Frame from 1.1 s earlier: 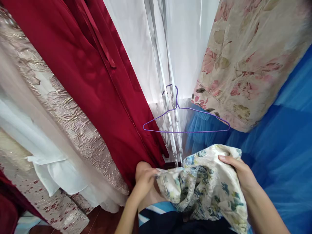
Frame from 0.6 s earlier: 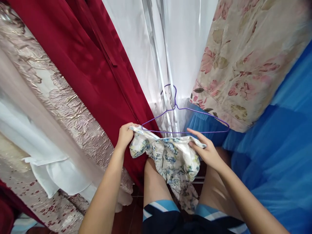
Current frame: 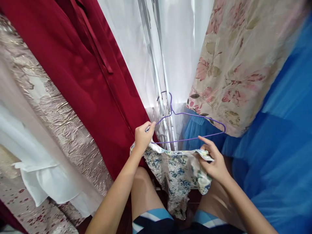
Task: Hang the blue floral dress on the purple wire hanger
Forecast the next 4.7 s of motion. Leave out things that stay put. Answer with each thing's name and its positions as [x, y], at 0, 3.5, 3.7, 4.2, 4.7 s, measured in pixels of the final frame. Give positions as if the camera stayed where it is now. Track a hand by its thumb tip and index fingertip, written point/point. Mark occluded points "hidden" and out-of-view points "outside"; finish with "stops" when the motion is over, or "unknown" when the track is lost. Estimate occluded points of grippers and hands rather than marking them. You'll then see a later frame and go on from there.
blue floral dress: [176, 174] [160, 168] [164, 165] [167, 160] [165, 156]
purple wire hanger: [179, 125] [161, 126] stops
left hand: [154, 122]/[152, 130] [131, 186]/[136, 183] [152, 183]/[151, 180] [175, 186]/[176, 188] [173, 173]/[174, 171]
right hand: [197, 153]/[199, 135] [181, 172]/[182, 177] [182, 176]/[181, 178] [169, 140]/[170, 142] [167, 128]/[168, 129]

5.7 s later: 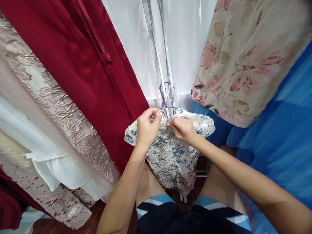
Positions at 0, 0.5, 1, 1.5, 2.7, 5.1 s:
blue floral dress: [171, 150] [175, 146] [174, 172] [199, 179] [176, 146] [178, 153]
left hand: [161, 113]/[162, 112] [126, 125]/[126, 124] [159, 149]/[161, 147] [181, 167]/[177, 170] [137, 122]/[140, 120] unknown
right hand: [169, 127]/[169, 130] [176, 143]/[175, 146] [180, 172]/[177, 163] [206, 148]/[204, 150] [186, 118]/[184, 119] [184, 177]/[184, 175]

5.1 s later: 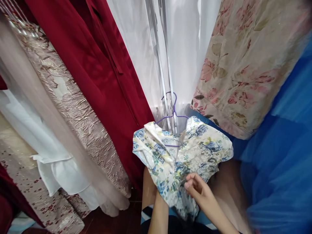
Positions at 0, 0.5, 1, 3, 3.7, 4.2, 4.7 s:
blue floral dress: [179, 159] [173, 155] [185, 151] [180, 158] [192, 177] [203, 194] [191, 172]
right hand: [185, 184]/[185, 183] [185, 170]/[186, 175] [186, 174]/[186, 178] [185, 165]/[182, 166] unknown

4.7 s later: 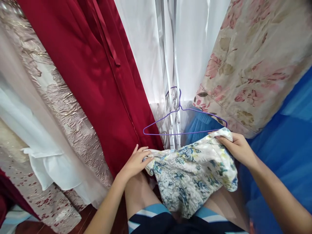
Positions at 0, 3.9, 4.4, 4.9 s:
blue floral dress: [190, 174] hidden [162, 162] [166, 156]
purple wire hanger: [183, 120] hidden hidden [168, 123]
right hand: [215, 137]/[212, 138] [192, 206]/[180, 202] [187, 188]/[184, 181] [178, 178]/[182, 184]

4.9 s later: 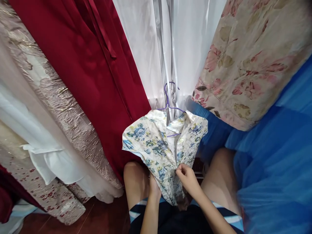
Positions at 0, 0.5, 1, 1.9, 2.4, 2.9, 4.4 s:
blue floral dress: [165, 150] [168, 143] [168, 144] [166, 151] [167, 143] [179, 161] [174, 147]
left hand: [151, 166]/[156, 163] [174, 180]/[173, 173] [176, 178]/[177, 179] [161, 136]/[163, 126] [129, 116]/[130, 115] [156, 146]/[158, 147] [136, 131]/[137, 129]
right hand: [177, 170]/[180, 175] [179, 177]/[178, 182] [177, 165]/[178, 172] [170, 130]/[169, 134] [171, 145]/[176, 149] [174, 166]/[174, 159] [187, 119]/[187, 118]

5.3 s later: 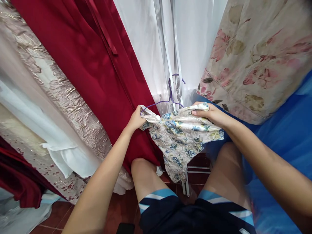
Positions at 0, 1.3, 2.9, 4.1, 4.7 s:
blue floral dress: [178, 136] [146, 162] [171, 153] [175, 145] [178, 143]
purple wire hanger: [171, 107] [140, 124] [184, 118] [183, 113] [183, 113]
left hand: [146, 118]/[147, 107] [150, 111]/[153, 124] [168, 163]/[182, 159] [185, 177]/[187, 182] [189, 174]/[190, 179]
right hand: [192, 113]/[193, 112] outside/[140, 176] [188, 167]/[189, 169] [186, 148]/[185, 152] [187, 110]/[186, 117]

